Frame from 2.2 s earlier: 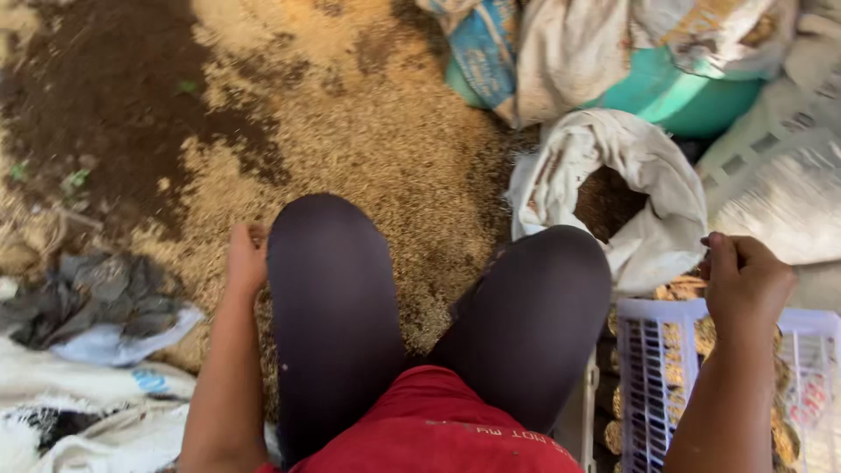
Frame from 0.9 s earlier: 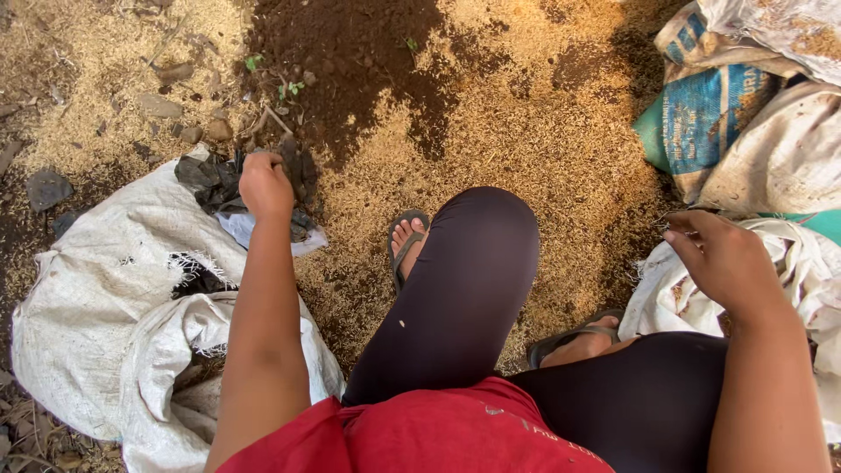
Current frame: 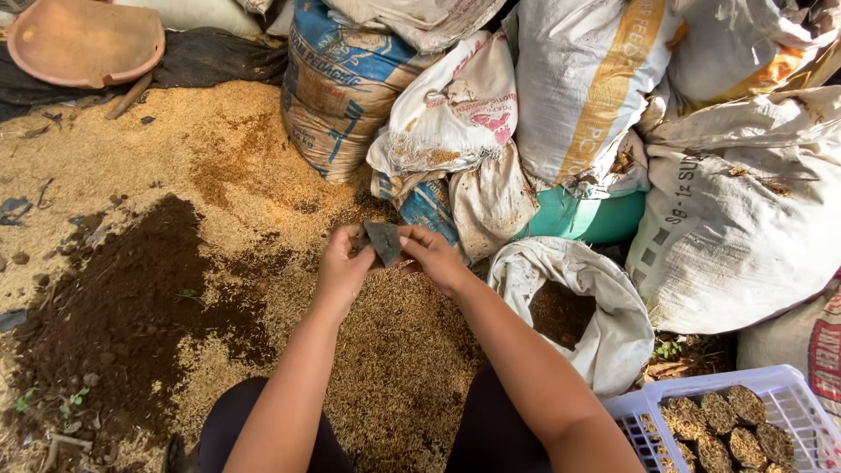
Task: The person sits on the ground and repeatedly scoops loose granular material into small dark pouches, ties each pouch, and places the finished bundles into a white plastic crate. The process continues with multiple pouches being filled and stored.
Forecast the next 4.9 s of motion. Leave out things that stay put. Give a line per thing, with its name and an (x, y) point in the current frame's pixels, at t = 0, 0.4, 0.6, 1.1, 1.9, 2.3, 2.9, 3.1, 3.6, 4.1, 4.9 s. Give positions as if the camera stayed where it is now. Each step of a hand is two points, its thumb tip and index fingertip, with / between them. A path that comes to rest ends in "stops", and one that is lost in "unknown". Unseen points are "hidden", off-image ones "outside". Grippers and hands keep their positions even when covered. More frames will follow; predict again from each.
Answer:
small black plastic pouch: (382, 242) (396, 257) (400, 265) (393, 252) (399, 251) (404, 251) (430, 228) (440, 226) (431, 234) (430, 231) (415, 256)
left hand: (373, 250)/(368, 232) (385, 262)/(377, 244) (384, 261)/(384, 234) (367, 252)/(362, 243) (383, 264)/(379, 238) (384, 249)/(385, 236) (406, 218)/(412, 208) (413, 235)/(408, 222) (408, 239)/(403, 240) (404, 233)/(398, 230) (399, 236)/(398, 233)
right hand: (398, 237)/(387, 229) (406, 247)/(406, 240) (406, 251)/(404, 247) (422, 239)/(425, 231) (406, 264)/(413, 235) (424, 264)/(421, 228) (421, 253)/(418, 242) (432, 244)/(431, 237) (423, 255)/(426, 247) (433, 233)/(427, 240) (422, 291)/(431, 286)

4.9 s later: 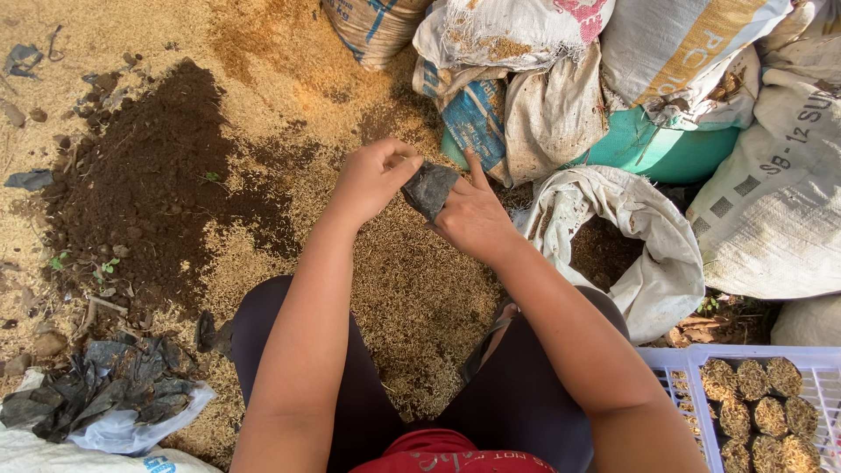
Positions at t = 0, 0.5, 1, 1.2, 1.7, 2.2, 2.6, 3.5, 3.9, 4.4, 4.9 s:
small black plastic pouch: (430, 189) (437, 192) (435, 191) (434, 196) (403, 248) (382, 251) (381, 261) (385, 257) (387, 255) (383, 257) (386, 264)
left hand: (415, 164)/(412, 162) (415, 192)/(417, 171) (412, 197)/(408, 194) (409, 203)/(411, 170) (358, 194)/(359, 180) (381, 259)/(381, 258) (370, 265)/(373, 259) (374, 262)/(378, 253) (383, 271)/(382, 271) (375, 262)/(376, 257) (371, 271)/(375, 263)
right hand: (434, 229)/(444, 224) (446, 183)/(438, 199) (430, 205)/(438, 212) (423, 222)/(421, 206) (406, 263)/(402, 263) (417, 195)/(428, 180) (431, 215)/(432, 200) (417, 234)/(414, 237) (466, 247)/(490, 250) (451, 226)/(455, 219) (394, 252)/(388, 251)

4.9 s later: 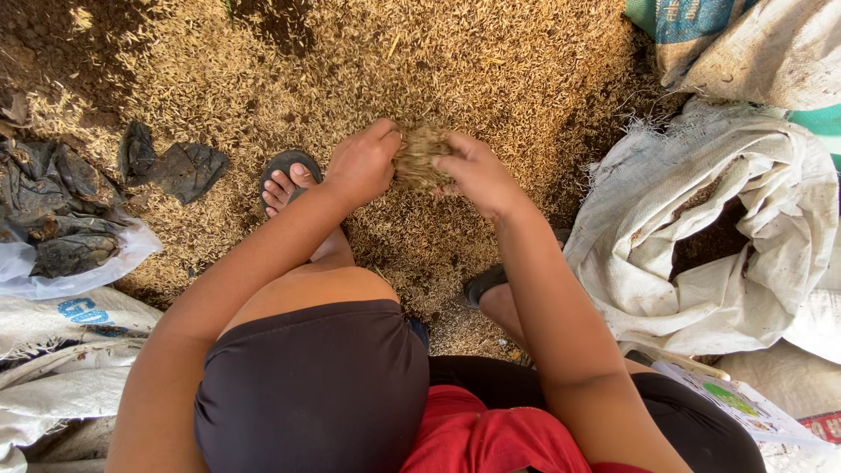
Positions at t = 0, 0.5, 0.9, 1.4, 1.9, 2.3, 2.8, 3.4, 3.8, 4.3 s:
small black plastic pouch: (413, 158) (403, 146) (400, 144) (400, 145) (400, 149) (403, 147) stops
left hand: (385, 157)/(396, 144) (393, 156)/(389, 131) (394, 149)/(388, 137) (394, 145)/(391, 140) (386, 150)/(388, 136) (388, 147)/(391, 134) (398, 141)/(395, 135) (408, 141)/(407, 136) (397, 138)/(397, 132) (401, 143)/(402, 136)
right hand: (438, 162)/(426, 146) (420, 159)/(410, 149) (412, 117)/(389, 77) (425, 124)/(426, 105) (405, 179)/(400, 154) (407, 179)/(407, 158) (411, 164)/(422, 147) (415, 171)/(417, 147) (404, 172)/(432, 156) (411, 172)/(411, 151)

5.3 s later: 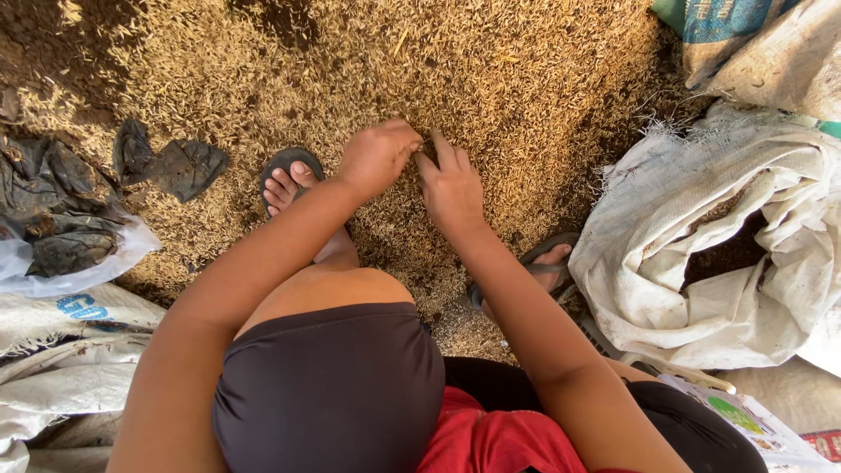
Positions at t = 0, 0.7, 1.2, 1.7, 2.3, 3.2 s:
small black plastic pouch: (420, 150) (388, 131) (421, 141) stops
left hand: (410, 138)/(415, 138) (368, 102)/(373, 106) (410, 137)/(409, 130) (403, 136)/(407, 120) (404, 139)/(401, 132) (408, 152)/(406, 125)
right hand: (425, 166)/(421, 147) (450, 171)/(430, 155) (470, 133)/(471, 126) (414, 154)/(411, 141) (428, 162)/(431, 139) (425, 157)/(433, 129)

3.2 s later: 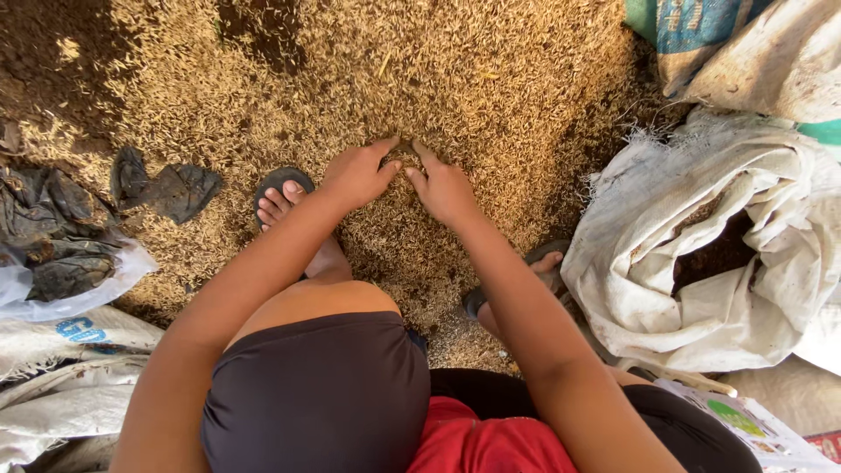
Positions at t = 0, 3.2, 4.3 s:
left hand: (396, 165)/(394, 141) (690, 155)/(656, 92) (141, 148)/(118, 142)
right hand: (412, 169)/(419, 144) outside (586, 444)/(603, 420)

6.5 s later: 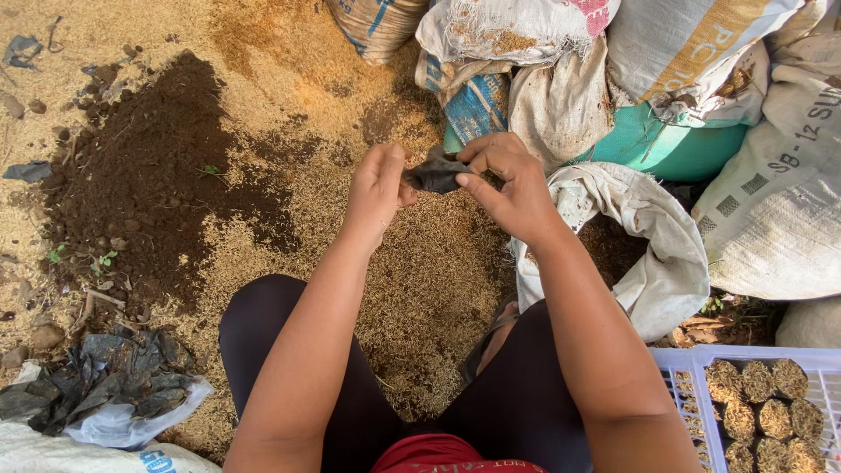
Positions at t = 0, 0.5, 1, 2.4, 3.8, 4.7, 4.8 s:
small black plastic pouch: (436, 173) (440, 180) (466, 187) (448, 172) (439, 181) (384, 249) (379, 241)
left hand: (405, 155)/(413, 161) (428, 186)/(429, 169) (442, 185)/(444, 172) (424, 174)/(419, 167) (415, 174)/(421, 160) (364, 219)/(366, 217) (368, 230)/(371, 228)
right hand: (460, 181)/(474, 178) (446, 213)/(455, 200) (482, 177)/(471, 159) (455, 189)/(456, 181) (444, 192)/(448, 189) (389, 262)/(387, 260) (396, 239)/(399, 238)

